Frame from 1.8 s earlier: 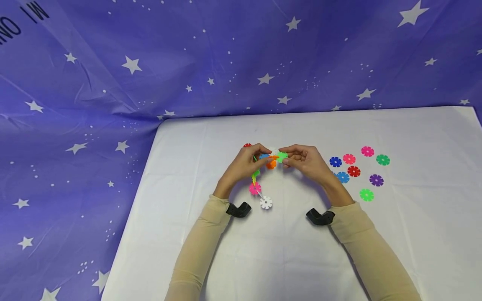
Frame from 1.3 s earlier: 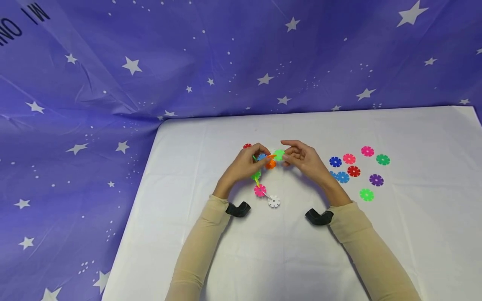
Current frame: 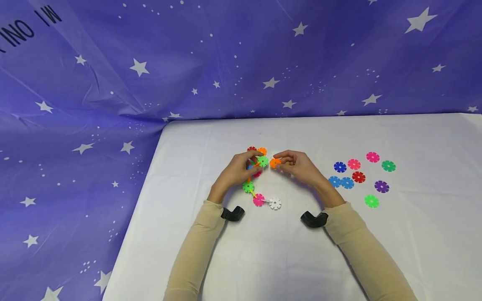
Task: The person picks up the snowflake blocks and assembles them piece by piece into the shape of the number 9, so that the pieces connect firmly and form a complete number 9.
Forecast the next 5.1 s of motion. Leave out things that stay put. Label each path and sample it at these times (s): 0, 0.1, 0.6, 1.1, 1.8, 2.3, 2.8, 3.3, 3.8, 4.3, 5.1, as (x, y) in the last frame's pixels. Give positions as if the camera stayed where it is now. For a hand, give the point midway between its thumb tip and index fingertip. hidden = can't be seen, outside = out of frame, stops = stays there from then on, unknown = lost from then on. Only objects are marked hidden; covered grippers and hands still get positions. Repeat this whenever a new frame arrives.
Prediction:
orange snowflake block: (276, 163) (276, 163) (276, 160) (275, 160) (277, 160) (277, 160) (271, 159) (264, 160) (263, 161) (266, 162) (268, 160)
right hand: (274, 163) (275, 163) (275, 161) (275, 161) (275, 163) (276, 164) (275, 157) (276, 154) (278, 157) stops

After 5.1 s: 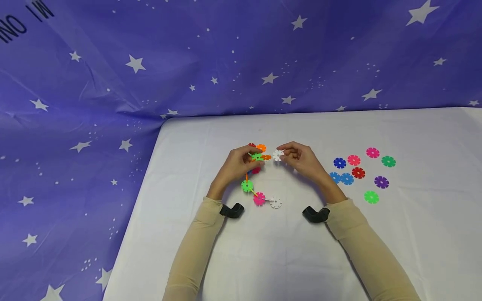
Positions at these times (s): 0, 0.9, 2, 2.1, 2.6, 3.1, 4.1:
orange snowflake block: (267, 157) (268, 159) (269, 158) (267, 158) (250, 161) stops
white snowflake block: (278, 156) (276, 159) (276, 158) (276, 157) (258, 157) (259, 159) (256, 157)
right hand: (278, 154) (275, 158) (275, 155) (274, 154) (268, 156) (267, 160) (265, 159)

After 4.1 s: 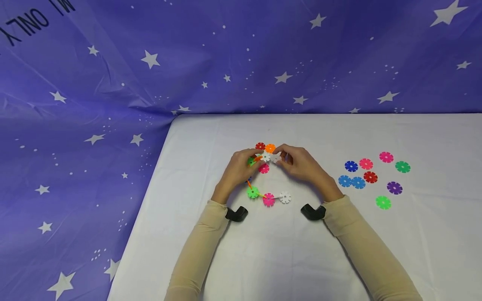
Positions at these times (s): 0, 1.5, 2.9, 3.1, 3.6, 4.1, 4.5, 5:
chain of linked snowflake blocks: (253, 192) (255, 194) (253, 197) (255, 199) (256, 200) (256, 201) (259, 203) (260, 204)
orange snowflake block: (258, 159) (259, 159) hidden hidden (247, 166) hidden hidden hidden
white snowflake block: (266, 156) (266, 155) (254, 156) (254, 159) (253, 160) (251, 160) hidden hidden
white snowflake block: (276, 157) (275, 158) (262, 155) (261, 158) (260, 159) (257, 159) (261, 160) (264, 160)
pink snowflake block: (264, 168) (264, 168) (264, 168) (264, 169) (267, 166) (274, 162) (273, 159) (276, 158)
right hand: (275, 159) (274, 160) (268, 167) (264, 170) (268, 166) (271, 164) (271, 160) (274, 158)

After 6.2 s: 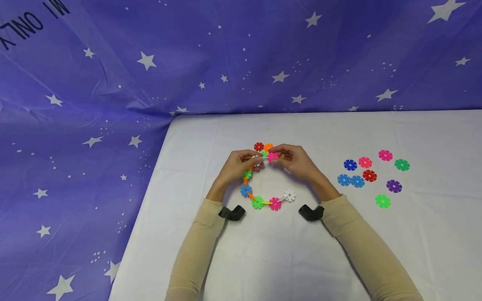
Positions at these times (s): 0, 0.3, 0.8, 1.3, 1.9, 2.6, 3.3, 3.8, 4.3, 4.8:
white snowflake block: (258, 166) (256, 165) (249, 161) (244, 164) (244, 164) (247, 166) hidden hidden hidden hidden
white snowflake block: (262, 158) (261, 160) (255, 160) (251, 162) (251, 163) (251, 165) hidden hidden hidden hidden
pink snowflake block: (273, 156) (272, 158) (264, 157) (258, 160) stops
green snowflake block: (264, 155) (264, 155) (264, 155) (265, 156) (269, 161) (272, 160) (268, 160) stops

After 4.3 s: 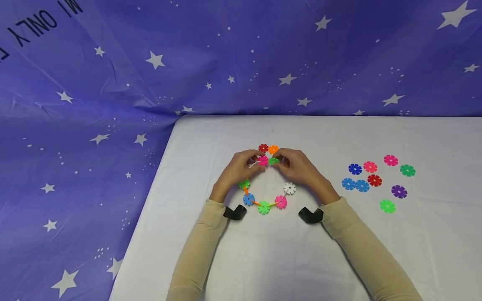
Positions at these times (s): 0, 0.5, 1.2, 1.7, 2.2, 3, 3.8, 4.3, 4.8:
chain of linked snowflake blocks: (264, 207) (264, 207) (268, 209) (272, 208) (276, 206) (276, 207) (281, 207) (280, 207) (277, 205)
pink snowflake block: (262, 161) (263, 161) (264, 159) (257, 162) (257, 163) (259, 163) (262, 165) (258, 164) (248, 166)
green snowflake block: (273, 161) (272, 162) (272, 158) (265, 160) (265, 159) (267, 160) (269, 161) (265, 161) (255, 164)
orange snowflake block: (273, 150) (273, 150) (273, 150) (273, 150) (275, 154) (277, 158) (277, 160) (273, 160) (263, 162)
left hand: (264, 162) (264, 163) (266, 161) (260, 162) (261, 164) (263, 164) (267, 165) (263, 166) (254, 168)
right hand: (273, 163) (272, 164) (273, 160) (274, 152) (274, 155) (277, 158) (276, 159) (272, 159) (266, 149)

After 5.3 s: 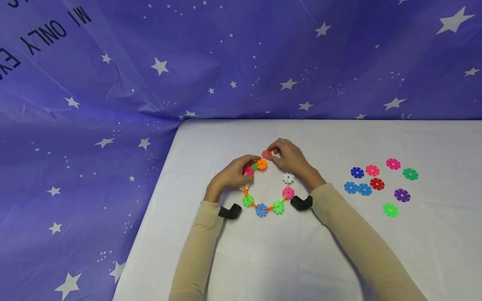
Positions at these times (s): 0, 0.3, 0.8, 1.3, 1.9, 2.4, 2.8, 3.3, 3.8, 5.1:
chain of linked snowflake blocks: (278, 207) (277, 206) (277, 206) (282, 207) (284, 207) (290, 207) (292, 206) (296, 205) (300, 205) (301, 204)
white snowflake block: (245, 186) (245, 186) (246, 184) (249, 185) (253, 186) (254, 190) (253, 195) (255, 199) (259, 201) (260, 202)
pink snowflake block: (249, 171) (249, 170) (251, 168) (253, 167) (256, 168) (258, 169) (256, 172) (258, 179) (260, 187) (263, 188)
green snowflake block: (255, 166) (256, 167) (258, 165) (260, 165) (263, 166) (264, 169) (260, 173) (263, 177) hidden (266, 179)
orange snowflake block: (262, 165) (264, 166) (265, 165) (268, 164) (270, 165) (270, 166) (267, 170) (270, 174) stops
red snowflake block: (267, 154) (271, 156) (274, 167) (276, 165) (278, 166) (277, 168) (275, 171) (277, 174) stops
left hand: (255, 168) (260, 167) (263, 165) (265, 165) (269, 165) (268, 165) (269, 172) (273, 178) stops
right hand: (267, 154) (275, 156) (278, 167) (278, 166) (278, 166) (285, 166) (287, 180) (288, 178) (286, 180) (288, 174)

